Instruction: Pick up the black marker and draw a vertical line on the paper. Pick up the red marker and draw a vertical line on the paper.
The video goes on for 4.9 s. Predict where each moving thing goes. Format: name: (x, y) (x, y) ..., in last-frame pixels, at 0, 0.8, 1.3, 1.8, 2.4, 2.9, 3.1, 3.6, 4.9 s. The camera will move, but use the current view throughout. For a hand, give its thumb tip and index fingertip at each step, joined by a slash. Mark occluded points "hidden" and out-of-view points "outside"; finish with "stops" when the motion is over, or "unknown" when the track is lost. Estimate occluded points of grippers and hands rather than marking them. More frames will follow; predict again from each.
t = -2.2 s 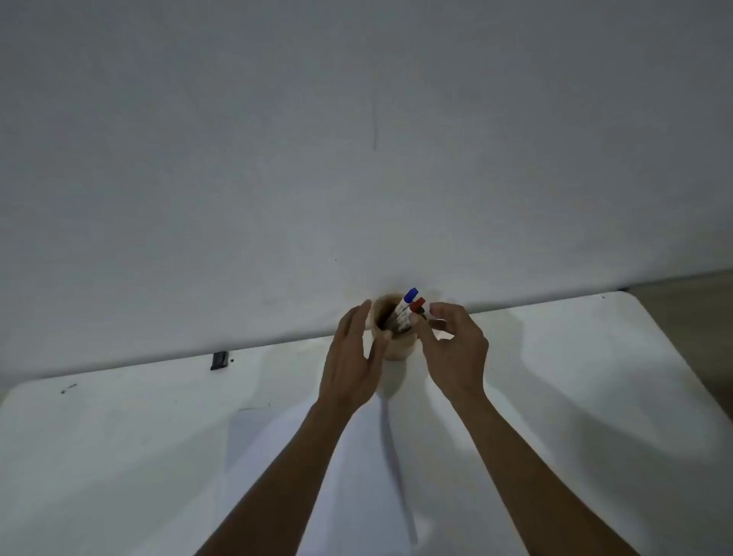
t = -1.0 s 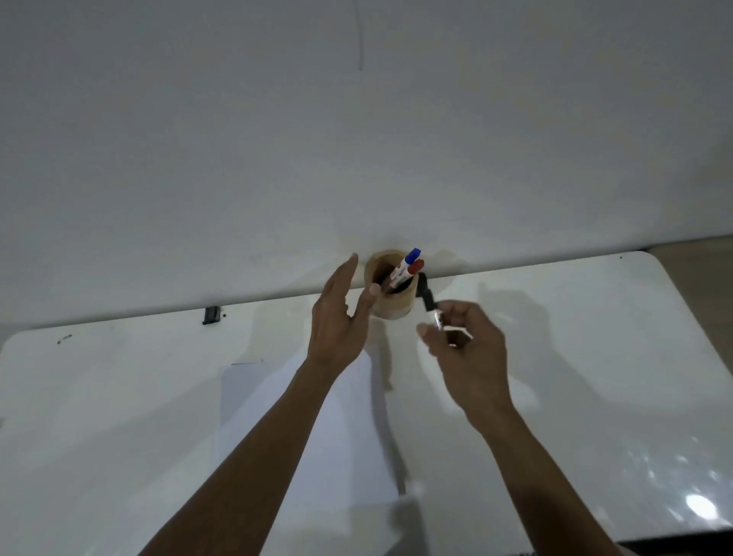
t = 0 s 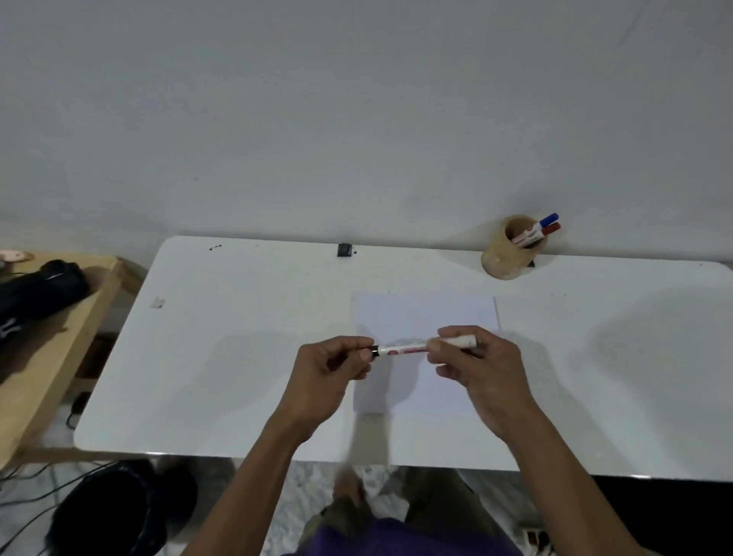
black marker with white barrel: (419, 346) (457, 312) (448, 313) (405, 295) (395, 291) (395, 293) (396, 294) (400, 280) (414, 278)
black marker cap: (372, 351) (317, 284) (327, 277) (327, 277) (327, 277) (327, 277) (327, 277) (327, 277) (349, 287)
left hand: (366, 356)/(372, 346) (321, 286)/(320, 287) (323, 282)/(304, 262) (372, 342)/(361, 315) (371, 343)/(360, 315) (371, 344)/(360, 314) (371, 344)/(360, 315) (371, 342)/(360, 315) (347, 293)/(351, 284)
right hand: (433, 347)/(439, 337) (445, 307)/(439, 310) (433, 312)/(433, 313) (380, 296)/(387, 293) (369, 289)/(379, 292) (369, 292)/(379, 295) (369, 293)/(379, 296) (375, 283)/(388, 279) (404, 270)/(400, 276)

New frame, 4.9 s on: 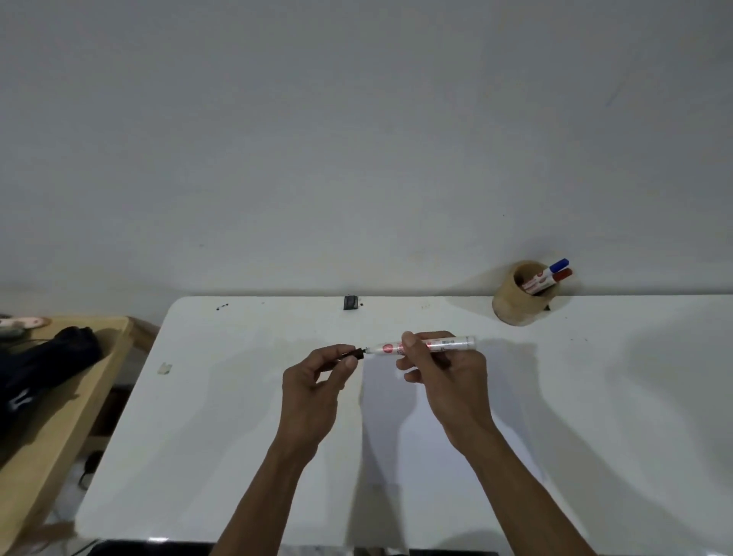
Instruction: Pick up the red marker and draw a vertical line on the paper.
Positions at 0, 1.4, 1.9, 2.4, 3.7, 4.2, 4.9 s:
black marker with white barrel: (420, 345) (542, 336) (590, 246) (541, 272) stops
red marker with white barrel: (547, 283) (547, 283) (547, 283) (547, 283) (601, 284) (461, 400) (430, 429)
black marker cap: (354, 354) (536, 308) (631, 223) (565, 256) (557, 266) stops
red marker cap: (562, 274) (562, 274) (562, 274) hidden (593, 272) (439, 395) (376, 446)
left hand: (352, 360)/(356, 352) (548, 316)/(550, 301) (556, 302)/(510, 264) (560, 295)/(556, 257) (507, 312)/(491, 297) (434, 382)/(443, 391) (374, 451)/(380, 455)
right hand: (409, 336)/(406, 342) (548, 354)/(544, 317) (602, 238)/(645, 207) (563, 255)/(566, 246) (597, 273)/(601, 268) (444, 413)/(452, 382) (402, 432)/(394, 437)

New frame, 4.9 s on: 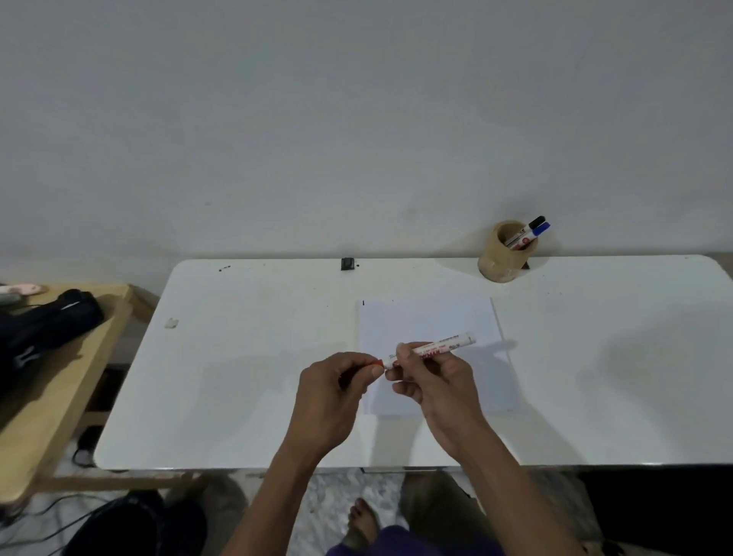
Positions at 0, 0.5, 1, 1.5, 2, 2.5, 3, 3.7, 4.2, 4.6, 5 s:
red marker with white barrel: (426, 351) (440, 294) (442, 293) (420, 295) (400, 297) (397, 297) (397, 298) (398, 297) (424, 272) (429, 279) (416, 272)
red marker cap: (379, 365) (329, 308) (330, 289) (334, 282) (334, 282) (334, 282) (334, 282) (334, 282) (334, 282) (337, 286) (340, 291)
left hand: (378, 368)/(384, 368) (333, 308)/(328, 310) (335, 292)/(331, 292) (375, 334)/(365, 317) (376, 346)/(362, 323) (376, 348)/(362, 323) (377, 347)/(362, 322) (378, 347)/(362, 322) (349, 302)/(338, 290) (328, 288)/(328, 294) (341, 296)/(344, 289)
right hand: (403, 349)/(396, 355) (422, 293)/(418, 295) (424, 294)/(422, 296) (389, 297)/(399, 295) (375, 298)/(383, 300) (372, 297)/(379, 298) (371, 298)/(380, 300) (371, 299)/(380, 302) (400, 280)/(406, 271) (408, 285)/(417, 280) (408, 271)/(407, 269)

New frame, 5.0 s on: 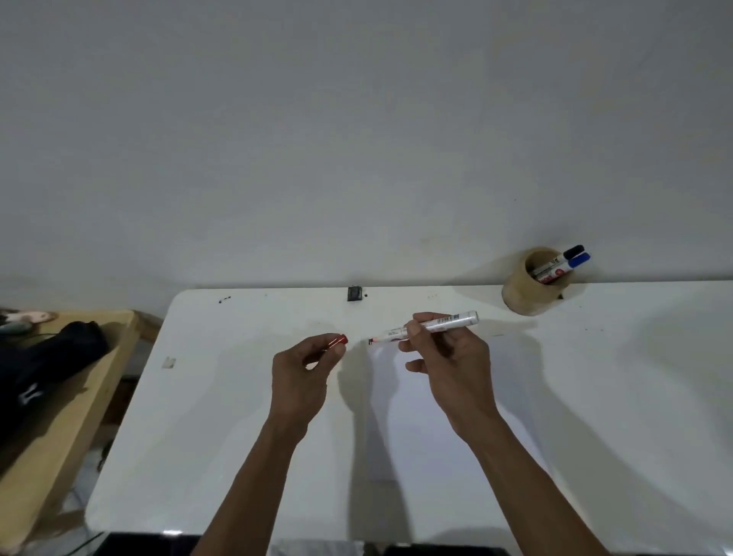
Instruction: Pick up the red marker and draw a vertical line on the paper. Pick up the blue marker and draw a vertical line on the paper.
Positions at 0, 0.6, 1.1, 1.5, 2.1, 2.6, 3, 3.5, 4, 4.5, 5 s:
red marker with white barrel: (425, 328) (400, 391) (438, 398) (497, 361) (615, 230) (559, 253) (549, 266) (549, 257) stops
blue marker with white barrel: (562, 268) (562, 268) (562, 268) (562, 268) (562, 268) (562, 268) (562, 268) (564, 273) (665, 234) (513, 345) (428, 415)
red marker cap: (339, 342) (339, 419) (377, 411) (476, 318) (665, 203) (581, 234) (572, 239) (560, 244) stops
blue marker cap: (578, 259) (578, 259) (578, 259) (578, 259) (578, 259) (578, 259) (580, 260) (583, 261) (719, 210) (502, 333) (377, 410)
left hand: (341, 347)/(344, 340) (343, 426)/(347, 414) (377, 415)/(383, 410) (486, 326)/(487, 328) (569, 287)/(522, 253) (573, 284)/(581, 237) (568, 283)/(541, 248) (573, 281)/(551, 242) (571, 288)/(534, 251) (493, 319)/(490, 312) (365, 404)/(371, 396)
right hand: (416, 325)/(415, 321) (385, 400)/(383, 394) (436, 407)/(435, 398) (492, 375)/(504, 359) (632, 220)/(676, 190) (577, 234)/(586, 224) (575, 236)/(568, 239) (577, 263)/(585, 262) (711, 208)/(713, 209) (494, 353)/(518, 322) (433, 435)/(445, 415)

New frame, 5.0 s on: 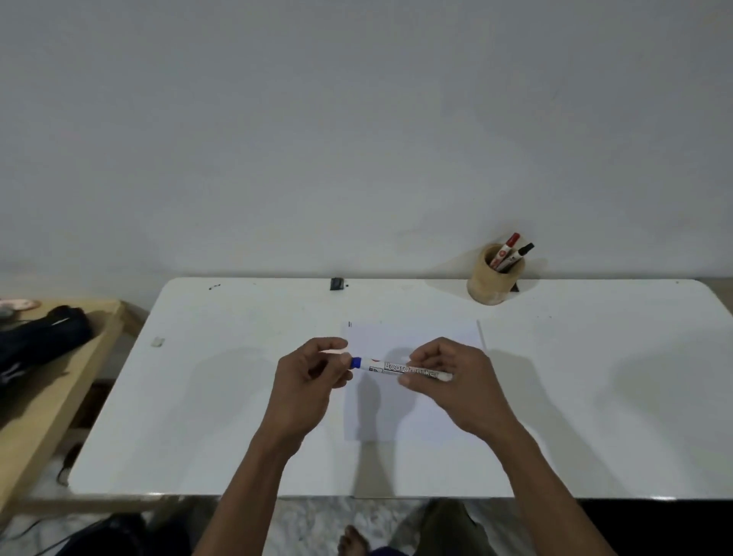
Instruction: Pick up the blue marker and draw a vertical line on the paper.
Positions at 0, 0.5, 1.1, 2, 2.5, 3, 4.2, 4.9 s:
blue marker with white barrel: (399, 369) (393, 356) (410, 302) (392, 320) (387, 323) (385, 324) (410, 290) (408, 297)
blue marker cap: (355, 362) (350, 370) (314, 305) (320, 304) (320, 304) (320, 304) (320, 304) (331, 308)
left hand: (344, 357)/(350, 350) (343, 367)/(350, 375) (317, 307)/(316, 306) (359, 365)/(350, 344) (356, 364)/(348, 343) (356, 364)/(347, 343) (340, 335)/(332, 321) (326, 311)/(330, 307)
right hand: (402, 382)/(412, 365) (374, 353)/(370, 358) (393, 297)/(391, 299) (367, 323)/(373, 318) (362, 322)/(372, 324) (361, 323)/(370, 324) (386, 293)/(395, 284) (393, 290)/(395, 288)

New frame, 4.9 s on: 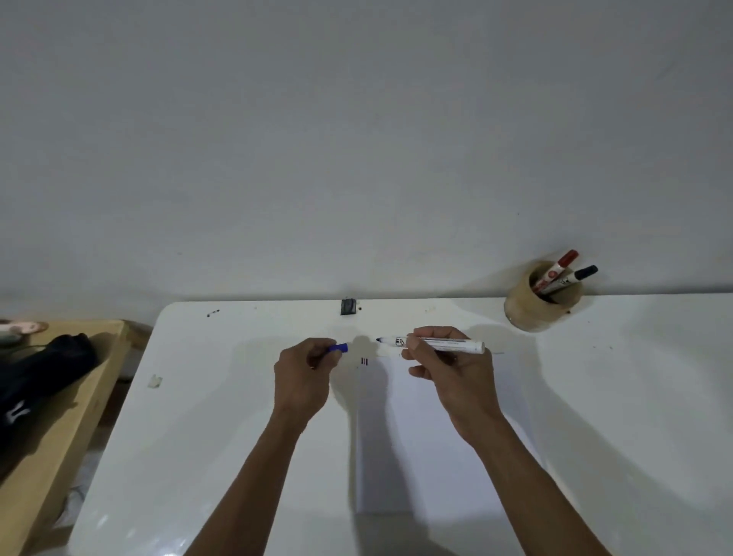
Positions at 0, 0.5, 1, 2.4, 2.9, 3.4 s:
blue marker with white barrel: (431, 344) (419, 393) (444, 442) (569, 258) (563, 274) (571, 271)
blue marker cap: (339, 349) (354, 404) (379, 448) (596, 237) (581, 261) (593, 262)
left hand: (333, 353)/(338, 348) (351, 410)/(359, 400) (376, 445)/(386, 443) (586, 307)/(553, 272) (580, 305)/(547, 267) (581, 305)/(530, 268)
right hand: (412, 341)/(414, 336) (397, 395)/(398, 399) (437, 453)/(438, 446) (577, 251)/(594, 226) (591, 255)/(579, 253) (615, 251)/(603, 239)

